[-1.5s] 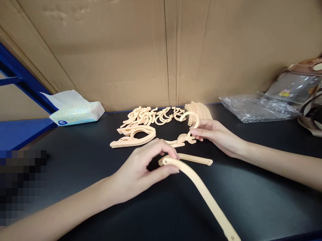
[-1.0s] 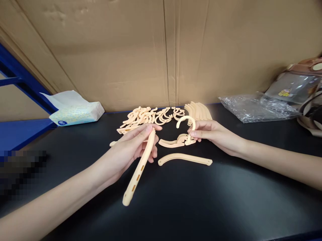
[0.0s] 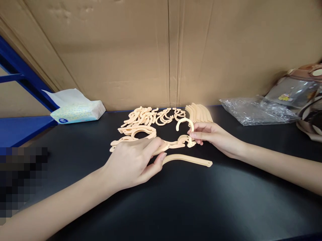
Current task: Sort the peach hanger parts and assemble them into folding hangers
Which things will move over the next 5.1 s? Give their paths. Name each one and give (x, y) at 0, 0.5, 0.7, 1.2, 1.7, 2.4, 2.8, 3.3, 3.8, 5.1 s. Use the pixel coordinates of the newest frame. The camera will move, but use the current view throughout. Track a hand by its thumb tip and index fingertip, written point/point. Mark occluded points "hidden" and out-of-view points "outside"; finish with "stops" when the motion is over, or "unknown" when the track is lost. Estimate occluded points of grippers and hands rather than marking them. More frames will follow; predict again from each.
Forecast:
peach hanger hook: (191, 125) (191, 126) (190, 125) (191, 125) (191, 127) (191, 130) (192, 129) (191, 132) stops
long peach hanger arm: (153, 151) (155, 152) (155, 153) (156, 155) (156, 155) (160, 157) (162, 158) (168, 157) (170, 156) (171, 157)
left hand: (160, 152)/(160, 152) (159, 153)/(159, 156) (159, 154)/(160, 157) (162, 156)/(163, 158) (162, 156)/(165, 154) (170, 158)/(170, 156) (171, 162)/(177, 159) (170, 160)/(183, 147) (170, 159)/(185, 147) (169, 158)/(186, 149)
right hand: (190, 135)/(189, 137) (190, 136)/(192, 139) (189, 134)/(189, 135) (189, 134)/(188, 129) (189, 136)/(188, 134) (188, 138)/(187, 136) (188, 139)/(190, 136) (187, 142)/(185, 137) (189, 140)/(188, 135) (187, 140)/(183, 134)

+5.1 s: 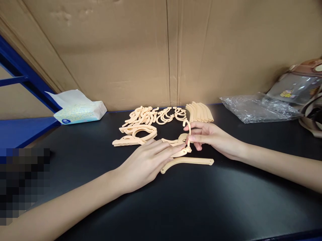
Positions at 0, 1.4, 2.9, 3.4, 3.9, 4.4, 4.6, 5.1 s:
peach hanger hook: (190, 130) (188, 130) (196, 122) (191, 128) (190, 132) stops
long peach hanger arm: (171, 155) (171, 156) (167, 147) (169, 151) (168, 156) stops
left hand: (169, 156)/(186, 147) (170, 158)/(186, 149) (168, 151)/(180, 140) (168, 154)/(182, 146) (169, 159)/(184, 149) (174, 163)/(182, 151) (174, 164)/(181, 156) (173, 164)/(181, 156)
right hand: (187, 138)/(183, 132) (186, 139)/(183, 134) (191, 130)/(189, 125) (188, 136)/(184, 127) (186, 140)/(180, 128) (185, 142)/(180, 131) (185, 146)/(178, 133) (185, 145)/(180, 130)

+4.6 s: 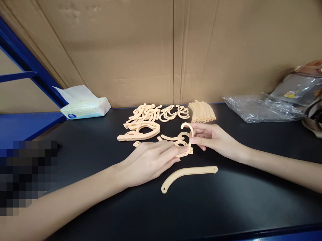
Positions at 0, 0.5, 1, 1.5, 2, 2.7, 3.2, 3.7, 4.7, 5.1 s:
peach hanger hook: (192, 131) (192, 130) (193, 129) (195, 128) (195, 127) (181, 124) (177, 124) (172, 126) (181, 134) (182, 132)
long peach hanger arm: (171, 155) (171, 153) (169, 152) (168, 153) (165, 152) (162, 155) (154, 160) (153, 162) (153, 169) (153, 168)
long peach hanger arm: (187, 171) (187, 171) (187, 171) (187, 171) (187, 171) (184, 172) (189, 162) (195, 161) stops
left hand: (177, 158)/(184, 151) (177, 158)/(184, 151) (176, 154)/(183, 148) (173, 153)/(183, 147) (174, 152)/(180, 146) (173, 149)/(175, 136) (174, 144)/(174, 150) (174, 141)/(177, 144) (181, 151)/(184, 154) (181, 149)/(185, 149)
right hand: (188, 141)/(181, 129) (188, 140)/(183, 127) (188, 138)/(184, 122) (190, 139)/(185, 120) (191, 138)/(186, 119) (192, 177)/(179, 174) (189, 161)/(180, 162) (187, 166)/(189, 160) (186, 159)/(199, 158) (187, 162)/(197, 159)

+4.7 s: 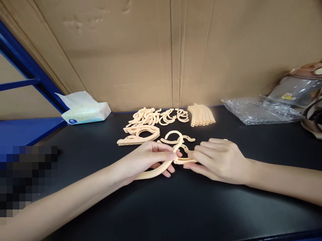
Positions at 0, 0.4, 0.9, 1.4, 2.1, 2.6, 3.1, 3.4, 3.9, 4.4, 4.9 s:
peach hanger hook: (180, 137) (181, 135) (182, 135) (184, 136) (183, 135) (183, 135) (183, 134) (184, 134) (184, 134) (185, 134) (187, 134)
long peach hanger arm: (152, 173) (153, 173) (156, 170) (159, 169) (161, 164) stops
long peach hanger arm: (195, 160) (195, 162) (197, 161) (198, 162) (199, 157) (199, 156) (199, 155) (200, 152) stops
left hand: (180, 155)/(184, 158) (180, 153)/(185, 152) (181, 150)/(185, 161) (182, 151)/(186, 159) (181, 160)/(177, 165) (180, 160)/(175, 165) (179, 160)/(170, 167) (180, 158)/(172, 166) (178, 159)/(172, 166) (179, 160)/(176, 165) (180, 158)/(175, 166)
right hand: (186, 163)/(199, 162) (187, 166)/(197, 163) (184, 163)/(197, 162) (184, 165)/(196, 163) (184, 159)/(200, 161) (184, 158)/(203, 163) (183, 158)/(206, 162) (183, 156)/(208, 158) (184, 158)/(210, 154) (185, 159)/(211, 152) (186, 158)/(213, 152)

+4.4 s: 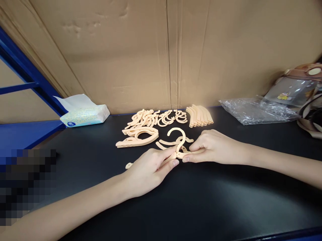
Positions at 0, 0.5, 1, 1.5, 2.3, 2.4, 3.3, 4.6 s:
peach hanger hook: (183, 135) (185, 135) (188, 138) (186, 138) (189, 135) (190, 135) (193, 139) (219, 123)
long peach hanger arm: (161, 164) (162, 165) (162, 166) (164, 166) (185, 162) (186, 160) (188, 158) (196, 156)
long peach hanger arm: (198, 152) (199, 153) (201, 155) (189, 138) (192, 129) (192, 129) (190, 134) (233, 129)
small notched peach hanger extension: (180, 148) (180, 148) (180, 148) (180, 148) (180, 148) (180, 148) (180, 149) (172, 160)
left hand: (177, 161)/(175, 167) (178, 160)/(174, 167) (177, 164)/(176, 169) (176, 165)/(179, 168) (180, 164)/(186, 159) (179, 163)/(187, 157) (173, 159)/(187, 155) (163, 151)/(167, 156)
right hand: (183, 160)/(209, 153) (185, 159)/(211, 152) (187, 163)/(201, 158) (187, 157)/(188, 149) (202, 138)/(191, 133) (203, 137)/(191, 131) (190, 142)/(192, 144) (189, 162)/(193, 158)

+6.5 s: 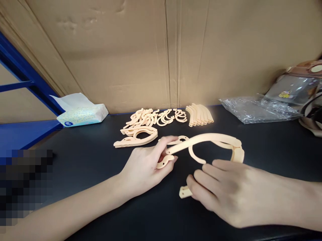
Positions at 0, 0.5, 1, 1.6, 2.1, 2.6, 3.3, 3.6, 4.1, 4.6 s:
peach hanger hook: (194, 151) (190, 143) (191, 142) (192, 137) (192, 136) (193, 134) (191, 138) (190, 141) stops
long peach hanger arm: (221, 177) (196, 163) (194, 160) (193, 157) (193, 157) (194, 156) (193, 159) stops
long peach hanger arm: (204, 137) (196, 132) (194, 133) (197, 130) (197, 129) (199, 127) (197, 129) (196, 133) stops
small notched peach hanger extension: (164, 163) (164, 160) (164, 159) (165, 159) (166, 159) (170, 156) (171, 162) (172, 165) hidden hidden
left hand: (172, 157)/(177, 141) (170, 154)/(173, 140) (171, 155)/(174, 140) (168, 157)/(171, 132) (173, 165)/(166, 156) (169, 156)/(168, 163) (177, 165)/(167, 168) (176, 166)/(165, 170) (174, 164)/(164, 168) (174, 166)/(163, 170)
right hand: (196, 189)/(200, 185) (187, 168)/(183, 164) (186, 167)/(180, 161) (186, 163)/(180, 157) (186, 161)/(181, 155) (186, 159)/(180, 154) (186, 165)/(181, 158) (187, 167)/(183, 160) stops

